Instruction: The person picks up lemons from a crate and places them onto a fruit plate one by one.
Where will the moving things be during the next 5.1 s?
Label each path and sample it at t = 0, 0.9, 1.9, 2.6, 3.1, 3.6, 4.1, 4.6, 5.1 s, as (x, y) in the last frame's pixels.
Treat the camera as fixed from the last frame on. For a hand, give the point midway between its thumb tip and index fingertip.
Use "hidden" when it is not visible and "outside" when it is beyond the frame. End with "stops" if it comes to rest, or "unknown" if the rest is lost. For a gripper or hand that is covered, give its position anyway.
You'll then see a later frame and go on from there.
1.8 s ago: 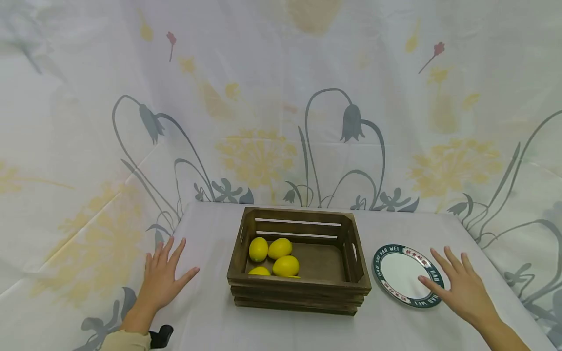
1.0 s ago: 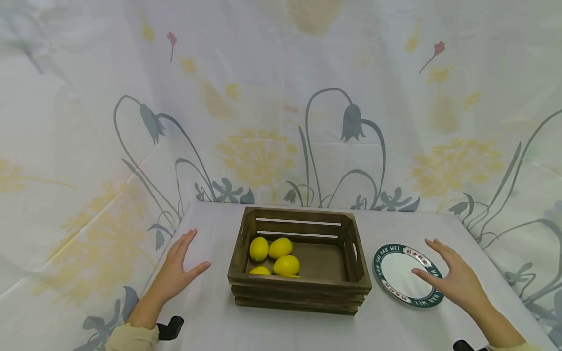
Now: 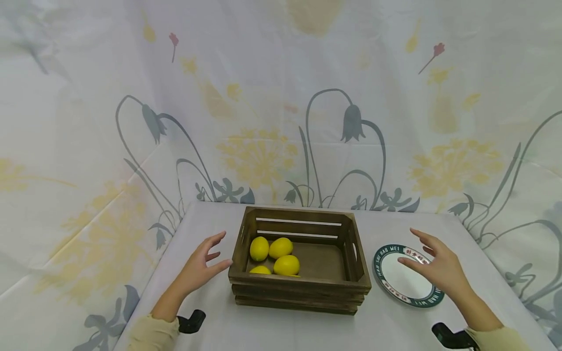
right hand: (406, 243) (390, 233) (367, 216) (348, 211) (333, 210) (318, 213) (301, 223) (289, 234) (287, 252)

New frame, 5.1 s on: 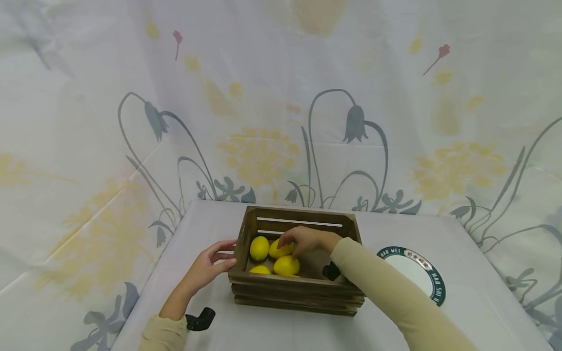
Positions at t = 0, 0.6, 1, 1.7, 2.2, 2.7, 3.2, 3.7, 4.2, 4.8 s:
yellow lemon: (286, 266) (290, 266) (294, 262) (288, 237) (296, 224) (309, 214) (328, 209) (348, 212) (365, 216) (386, 224)
right hand: (287, 252) (292, 267) (294, 264) (288, 237) (296, 223) (309, 212) (327, 206) (347, 209) (365, 214) (384, 220)

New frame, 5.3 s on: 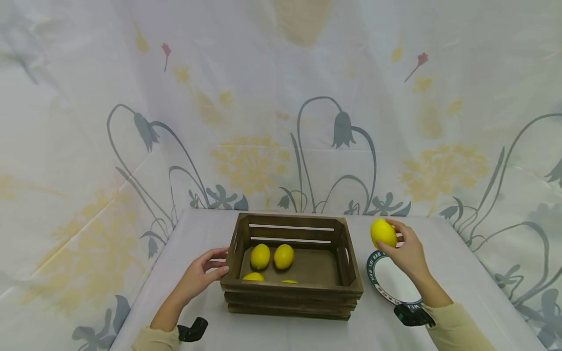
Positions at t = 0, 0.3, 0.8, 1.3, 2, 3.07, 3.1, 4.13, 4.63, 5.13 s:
yellow lemon: (384, 234) (386, 239) (386, 247) (384, 253) (382, 263) stops
right hand: (384, 231) (388, 234) (388, 242) (385, 248) (385, 258) (397, 241) (397, 240) (388, 218) (375, 211) (360, 207)

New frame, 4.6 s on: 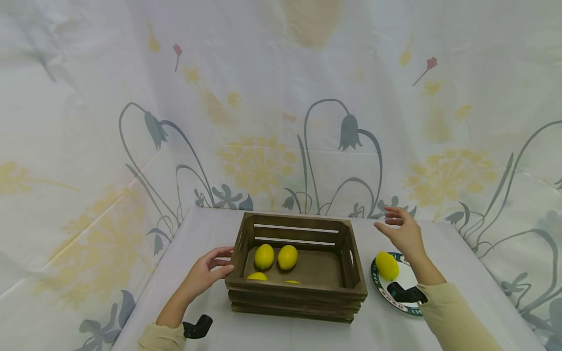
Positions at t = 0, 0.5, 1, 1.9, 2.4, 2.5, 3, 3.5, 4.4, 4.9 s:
yellow lemon: (287, 257) (287, 257) (287, 257) (287, 257) (287, 257) (287, 257) (287, 257) (287, 257) (295, 268) (290, 259)
right hand: (381, 214) (365, 210) (350, 208) (325, 210) (312, 216) (309, 217) (298, 231) (293, 243) (298, 269) (291, 262)

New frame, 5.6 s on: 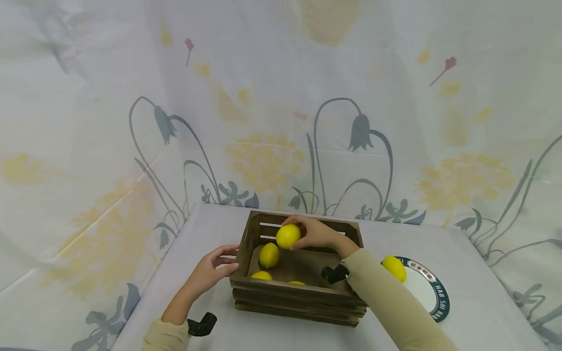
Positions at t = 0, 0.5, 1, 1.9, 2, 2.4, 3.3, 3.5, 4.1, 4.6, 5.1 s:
yellow lemon: (288, 236) (294, 222) (308, 213) (339, 214) (343, 215) (360, 220) (392, 233) (396, 236) (408, 245) (414, 254) (414, 264)
right hand: (288, 237) (294, 221) (308, 213) (338, 213) (342, 214) (359, 218) (390, 229) (395, 232) (407, 240) (416, 249) (419, 259)

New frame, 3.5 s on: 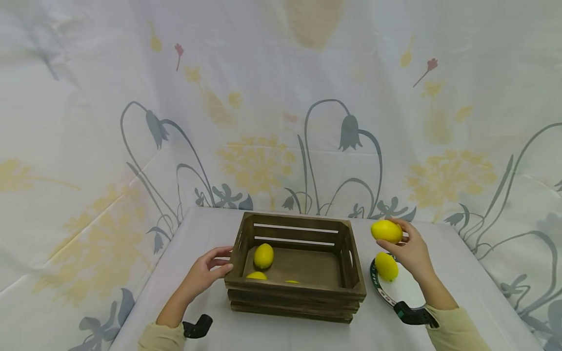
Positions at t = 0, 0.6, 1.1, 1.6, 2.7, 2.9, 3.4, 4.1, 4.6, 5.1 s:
yellow lemon: (386, 232) (398, 241) (405, 249) (406, 259) (405, 266) (407, 266) stops
right hand: (385, 228) (397, 236) (406, 245) (410, 255) (410, 265) (414, 264) (418, 257) (418, 240) (410, 230) (399, 220)

